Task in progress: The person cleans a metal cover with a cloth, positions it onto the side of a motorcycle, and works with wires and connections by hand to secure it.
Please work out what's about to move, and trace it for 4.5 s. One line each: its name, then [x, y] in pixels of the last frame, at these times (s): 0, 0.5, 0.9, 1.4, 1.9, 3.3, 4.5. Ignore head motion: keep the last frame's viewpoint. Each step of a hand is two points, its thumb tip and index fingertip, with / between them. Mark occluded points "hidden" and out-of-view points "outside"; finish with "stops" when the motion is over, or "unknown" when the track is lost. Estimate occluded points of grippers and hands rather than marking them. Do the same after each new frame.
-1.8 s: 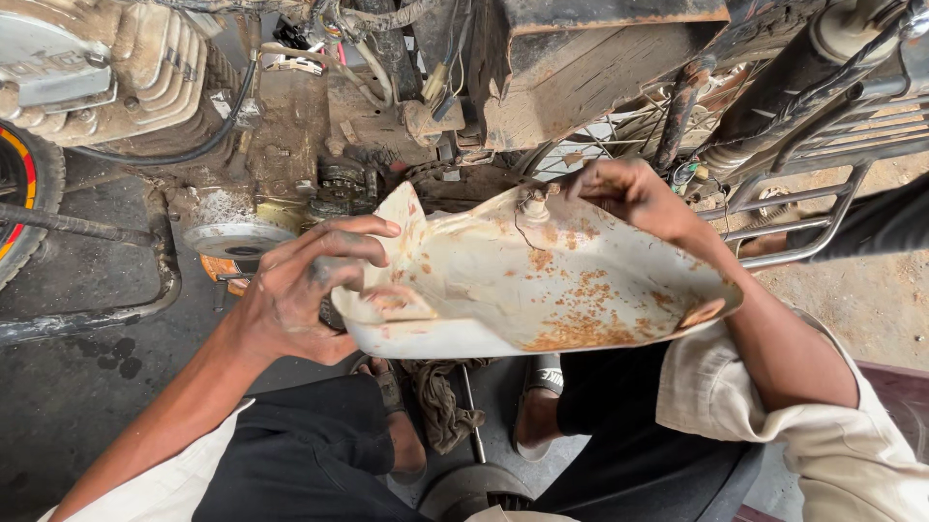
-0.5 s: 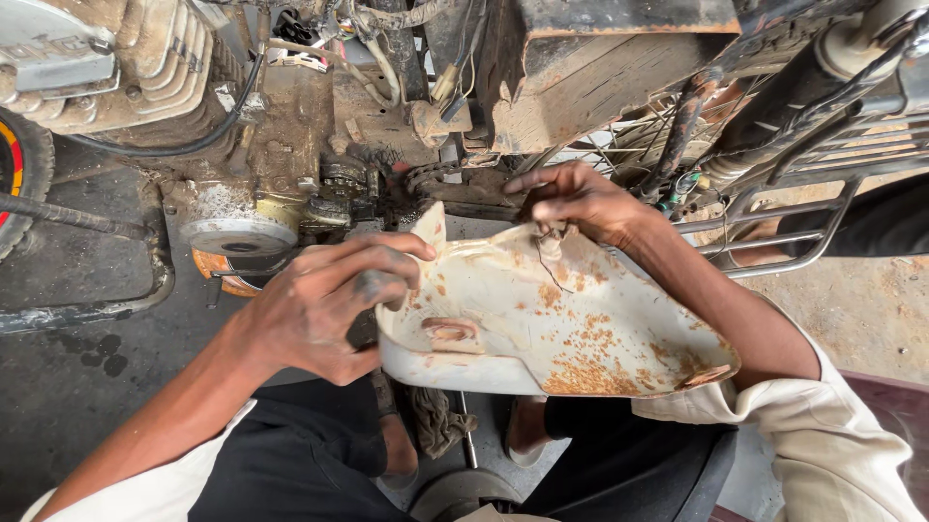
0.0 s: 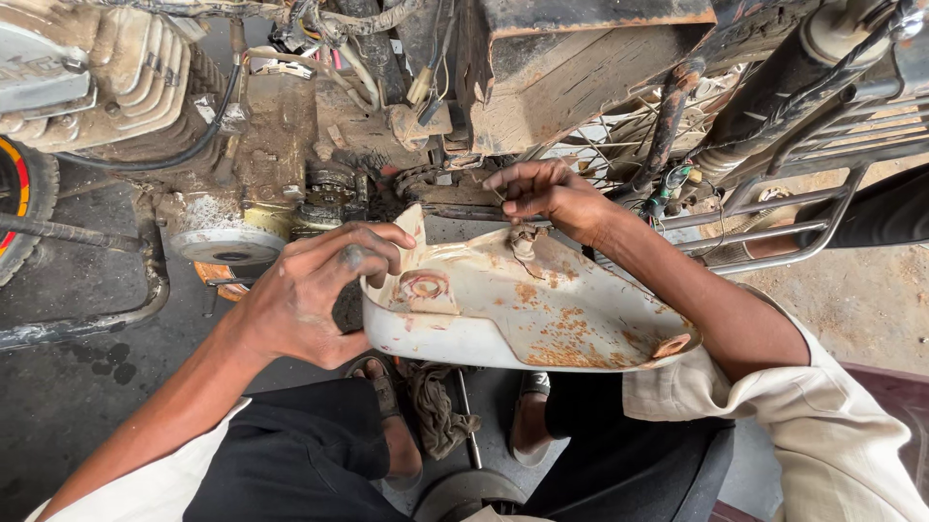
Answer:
rusty white metal side cover: [523, 302] [518, 301] [509, 296] [500, 299] [502, 299] [497, 287] [488, 287]
left hand: [387, 327]/[382, 274] [388, 326]/[393, 258] [371, 322]/[369, 270] [375, 313]/[378, 258] [376, 314]/[377, 265] [367, 299]/[348, 237] [350, 315]/[327, 236]
right hand: [507, 214]/[489, 188] [500, 213]/[486, 198] [489, 191]/[486, 199] [484, 190]/[480, 212] [489, 216]/[505, 241] [506, 169]/[514, 197] [497, 161]/[495, 184]

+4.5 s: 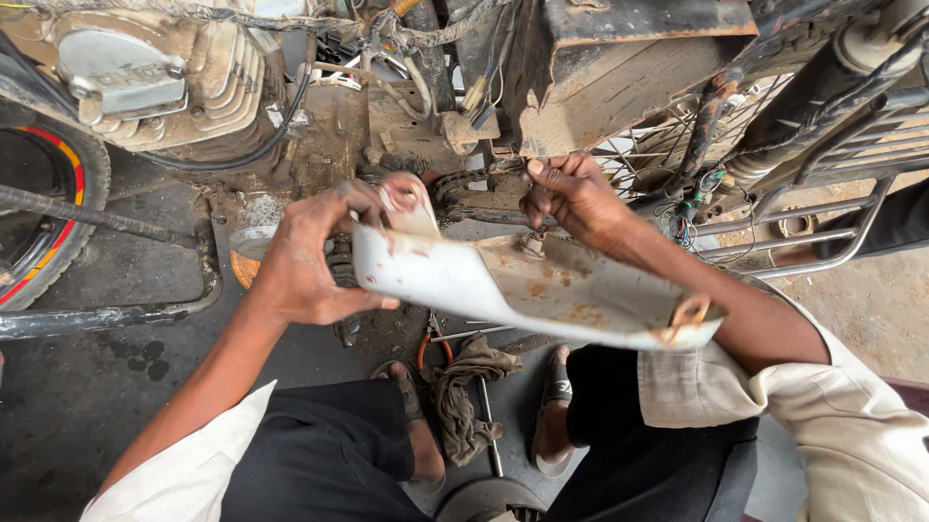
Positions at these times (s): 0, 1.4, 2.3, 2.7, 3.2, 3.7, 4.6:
rusty white metal side cover: [525, 281] [480, 267] [481, 237] [479, 235] [511, 250] [530, 258] [539, 260]
left hand: [398, 301]/[379, 226] [363, 289]/[346, 197] [387, 239]/[370, 156] [363, 259]/[371, 189] [385, 259]/[368, 229] [423, 295]/[390, 276] [487, 233]/[462, 196]
right hand: [533, 165]/[530, 187] [525, 164]/[519, 179] [551, 158]/[584, 150] [546, 150]/[584, 142] [552, 156]/[555, 151] [554, 155]/[552, 144] [549, 164]/[559, 165]

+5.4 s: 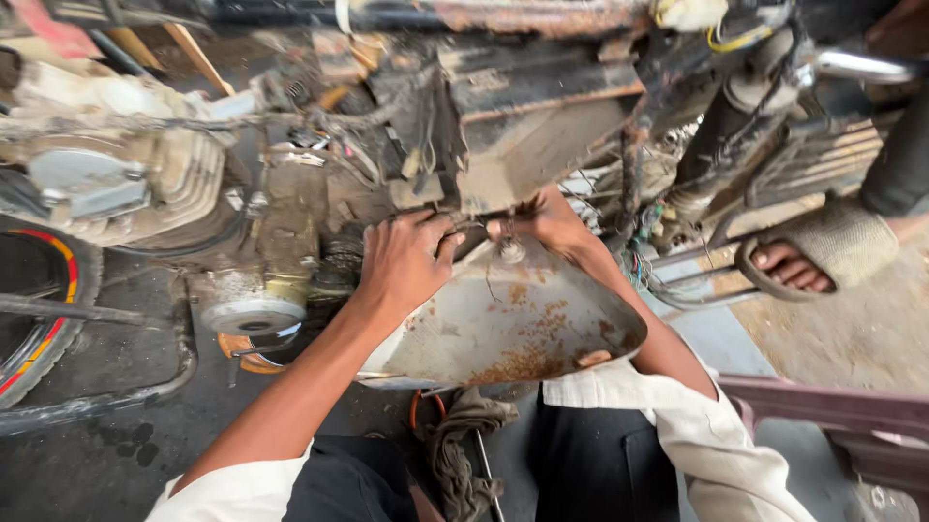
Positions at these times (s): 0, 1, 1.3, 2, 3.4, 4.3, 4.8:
rusty white metal side cover: [501, 319] [491, 317] [495, 340] [490, 319] [487, 339] [494, 329] [497, 319]
left hand: [453, 239]/[451, 229] [444, 203]/[430, 205] [437, 206]/[430, 200] [447, 208]/[428, 201] [439, 206]/[427, 205] [452, 200]/[434, 205] [451, 206]/[434, 207]
right hand: [490, 228]/[491, 209] [483, 224]/[483, 215] [487, 238]/[488, 219] [481, 226]/[479, 219] [470, 239]/[472, 222] [483, 229]/[479, 225] [489, 215]/[484, 199]

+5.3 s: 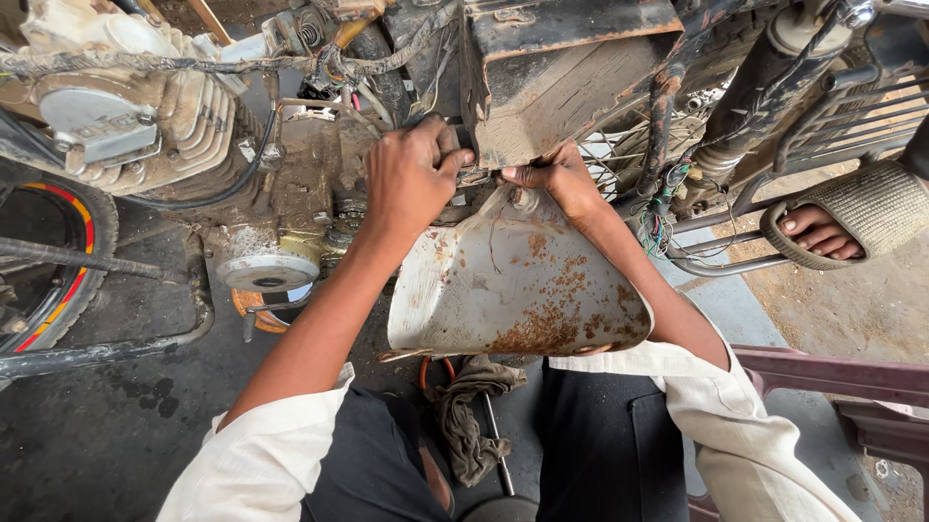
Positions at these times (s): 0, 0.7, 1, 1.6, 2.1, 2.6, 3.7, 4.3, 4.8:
rusty white metal side cover: [517, 281] [519, 289] [526, 292] [521, 290] [518, 283] [518, 280] [521, 283] [511, 263] [507, 263]
right hand: [506, 175]/[503, 165] [509, 183]/[515, 199] [522, 180]/[522, 190] [514, 172]/[514, 176] [512, 175]/[507, 165] [519, 173]/[512, 152] [553, 174]/[556, 177] [496, 261]/[500, 239] [547, 216]/[527, 214]

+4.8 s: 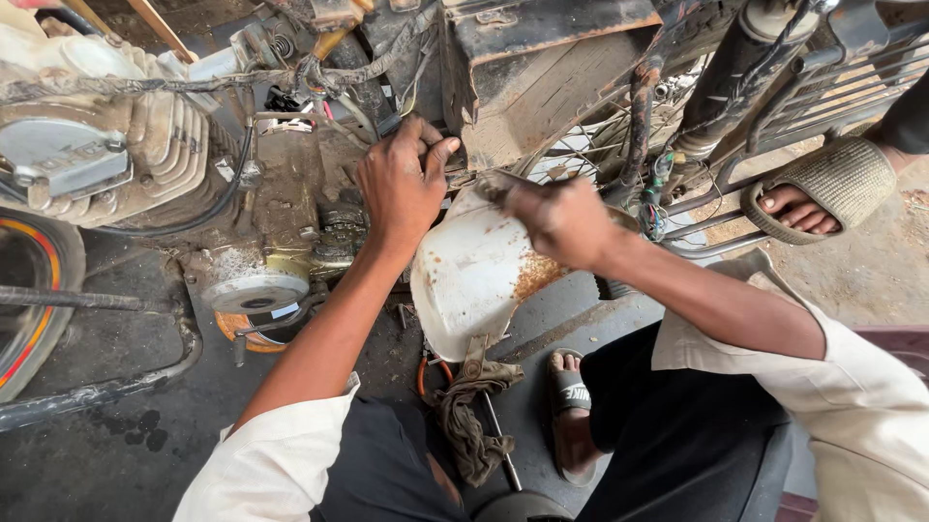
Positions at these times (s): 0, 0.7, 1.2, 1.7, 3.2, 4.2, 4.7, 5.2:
left hand: [456, 143]/[433, 146] [459, 150]/[430, 154] [460, 126]/[433, 139] [455, 168]/[443, 139] [449, 146]/[437, 147] [444, 125]/[427, 128] [447, 137]/[428, 133] [432, 144]/[434, 126]
right hand: [534, 213]/[513, 211] [524, 160]/[525, 164] [502, 148]/[529, 150] [499, 140]/[525, 146] [503, 150]/[525, 159] [489, 170]/[491, 160] [475, 165]/[488, 150] [484, 163]/[481, 152]

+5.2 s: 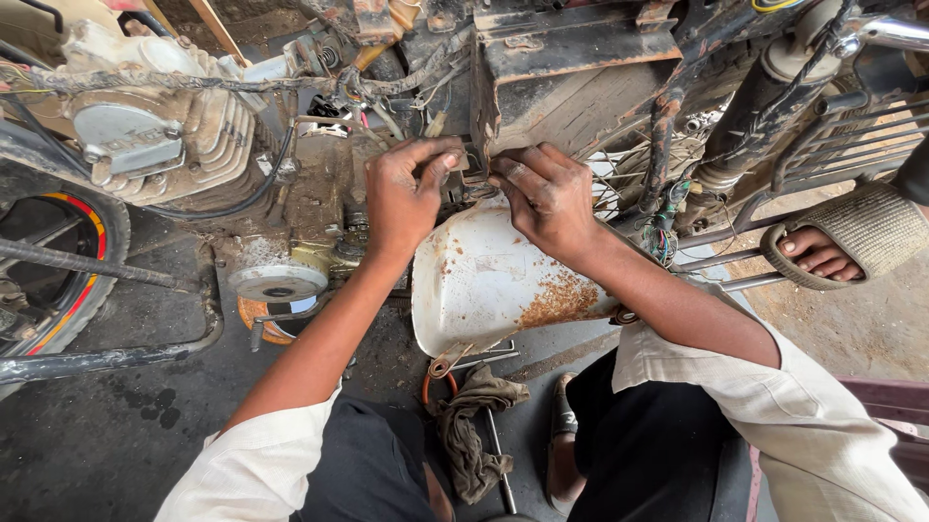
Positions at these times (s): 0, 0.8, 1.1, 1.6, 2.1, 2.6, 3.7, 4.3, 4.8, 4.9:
left hand: [450, 159]/[454, 142] [461, 198]/[470, 149] [455, 187]/[477, 151] [470, 144]/[476, 138] [488, 145]/[479, 144] [479, 141]/[476, 144] [472, 146]/[467, 153] [471, 174]/[462, 176] [473, 179]/[469, 171] [477, 189]/[485, 189]
right hand: [499, 180]/[496, 170] [510, 186]/[489, 156] [484, 199]/[486, 160] [488, 148]/[509, 175] [491, 160]/[514, 183] [486, 160]/[508, 181] [497, 159]/[513, 173] [502, 157]/[511, 157] [514, 182]/[507, 174] [523, 197]/[512, 191]

